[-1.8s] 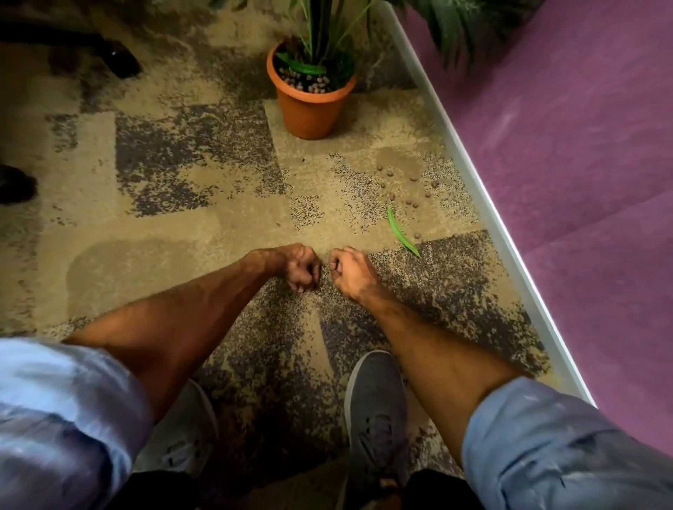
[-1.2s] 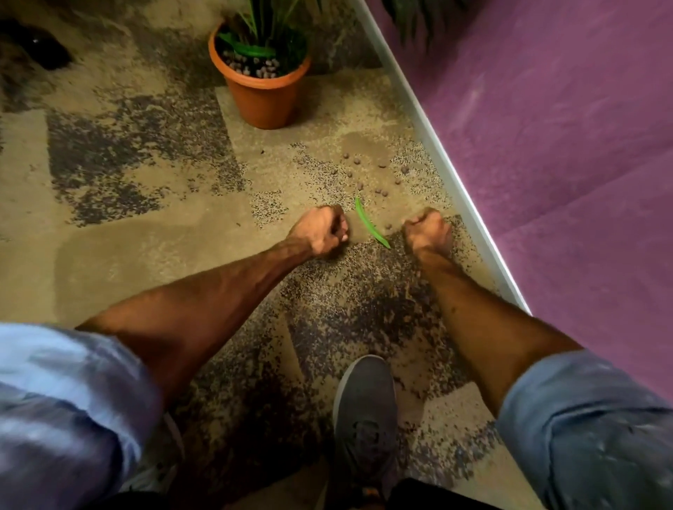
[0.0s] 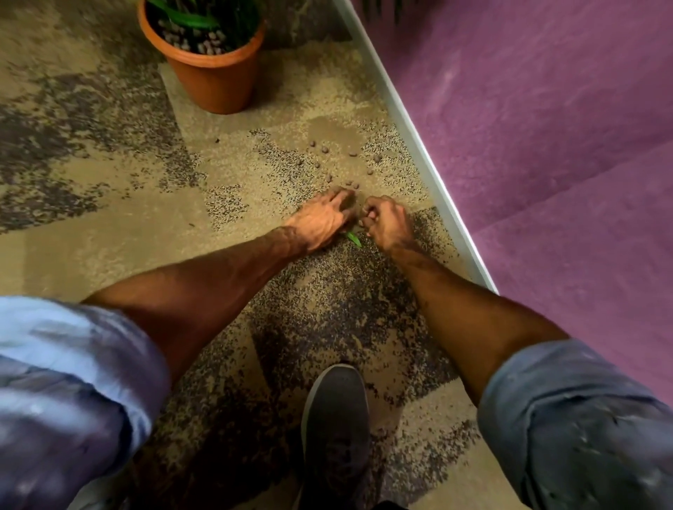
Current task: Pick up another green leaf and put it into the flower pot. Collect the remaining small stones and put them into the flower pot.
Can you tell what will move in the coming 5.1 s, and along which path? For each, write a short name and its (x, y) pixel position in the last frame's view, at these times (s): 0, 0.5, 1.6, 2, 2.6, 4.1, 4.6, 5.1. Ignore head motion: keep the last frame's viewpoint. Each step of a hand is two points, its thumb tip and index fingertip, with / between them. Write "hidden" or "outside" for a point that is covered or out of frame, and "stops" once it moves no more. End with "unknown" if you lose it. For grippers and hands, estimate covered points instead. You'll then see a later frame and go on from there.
narrow green leaf: (349, 234) (342, 217) (126, 5) hidden hidden (172, 20) stops
left hand: (340, 226)/(353, 201) (322, 218)/(331, 202) (118, 26)/(118, 25) unknown
right hand: (369, 216)/(366, 211) (361, 227)/(358, 217) (214, 40)/(215, 37) (219, 28)/(218, 27) (215, 28)/(217, 27) (296, 53)/(295, 44) (406, 227)/(411, 221) (404, 212)/(413, 216)

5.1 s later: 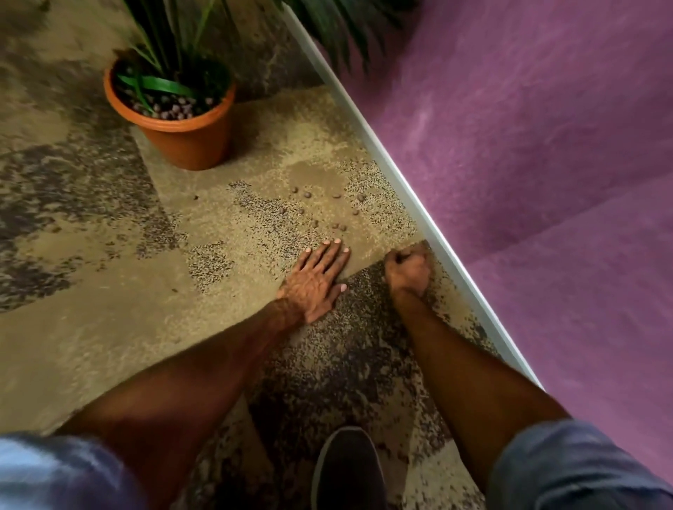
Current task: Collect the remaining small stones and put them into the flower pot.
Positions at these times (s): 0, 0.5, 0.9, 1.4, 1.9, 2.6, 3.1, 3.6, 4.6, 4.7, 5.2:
handful of small brown stones: (326, 208) (326, 208) (326, 208) (339, 219) (331, 224) (173, 158) (92, 99) hidden hidden hidden hidden
few small brown stones: hidden hidden hidden hidden hidden hidden hidden hidden (311, 228) (311, 228) (283, 235)
left hand: (344, 281)/(343, 246) (305, 217)/(288, 184) (304, 202)/(291, 183) (287, 230)/(288, 195) (268, 229)/(271, 221) (177, 154)/(179, 143) (64, 97)/(76, 79) (44, 41)/(122, 38) (310, 234)/(304, 215) (314, 241)/(306, 213) (308, 242)/(309, 217)
right hand: (395, 251)/(405, 253) (373, 200)/(372, 197) (354, 193)/(355, 189) (331, 222)/(332, 218) (326, 225)/(324, 226) (173, 146)/(156, 142) (122, 68)/(109, 63) (220, 144)/(201, 140) (344, 204)/(342, 186) (335, 199)/(339, 190) (307, 198)/(305, 195)

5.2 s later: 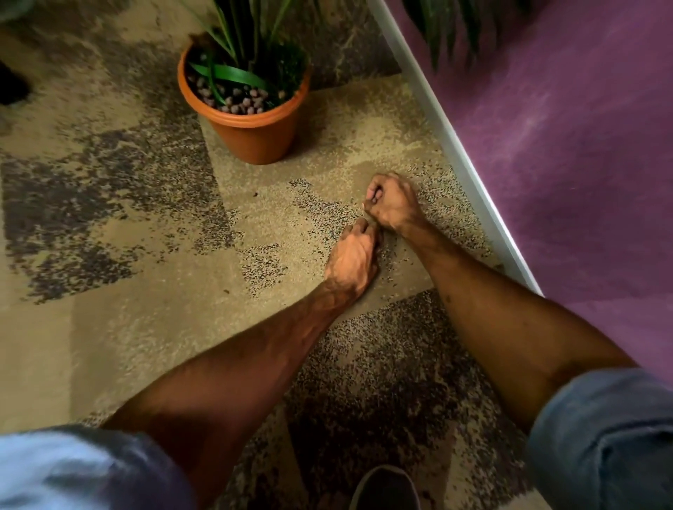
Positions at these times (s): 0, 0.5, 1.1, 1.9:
few small brown stones: (345, 253) (313, 258) (221, 225) hidden
left hand: (366, 254)/(371, 226) (321, 255)/(325, 245) (240, 183)/(264, 177) outside/(192, 16)
right hand: (371, 204)/(369, 200) (383, 211)/(380, 213) (349, 172)/(328, 159) (237, 50)/(234, 93)

